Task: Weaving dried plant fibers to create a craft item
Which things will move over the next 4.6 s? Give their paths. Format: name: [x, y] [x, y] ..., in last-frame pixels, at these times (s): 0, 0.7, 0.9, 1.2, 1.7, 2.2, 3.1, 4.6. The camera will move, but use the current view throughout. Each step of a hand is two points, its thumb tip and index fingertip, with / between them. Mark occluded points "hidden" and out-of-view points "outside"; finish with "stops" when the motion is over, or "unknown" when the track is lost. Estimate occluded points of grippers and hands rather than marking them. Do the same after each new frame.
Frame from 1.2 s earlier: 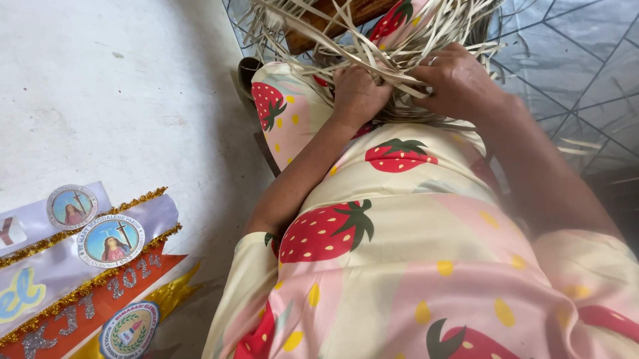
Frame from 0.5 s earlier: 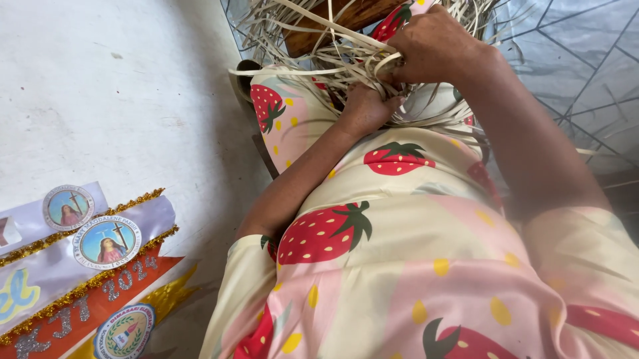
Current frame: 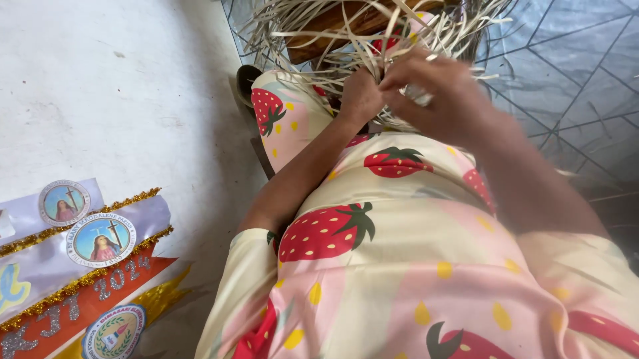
left hand: [400, 81]/[392, 77] [414, 68]/[415, 48] outside [231, 57]/[212, 48] [296, 37]/[282, 4] [340, 111]/[356, 103] [363, 97]/[363, 98] [371, 83]/[381, 73]
right hand: [391, 92]/[394, 84] [390, 125]/[397, 124] [395, 124]/[406, 124] [403, 118]/[412, 123] [412, 110]/[409, 101] [406, 111]/[402, 101] [399, 117]/[395, 110] [393, 107]/[404, 110]

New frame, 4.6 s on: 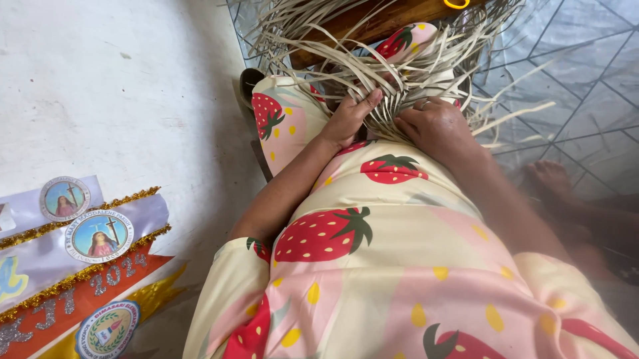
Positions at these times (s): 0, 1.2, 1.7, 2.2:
partly woven dried fiber piece: [389, 102] [407, 99] [408, 95] [400, 93]
left hand: [377, 96]/[386, 86] [392, 113]/[395, 79] [390, 112]/[391, 107] [397, 121]/[401, 107]
right hand: [398, 120]/[407, 123] [466, 61]/[472, 65] [415, 20]/[407, 20] [380, 20]/[367, 16]

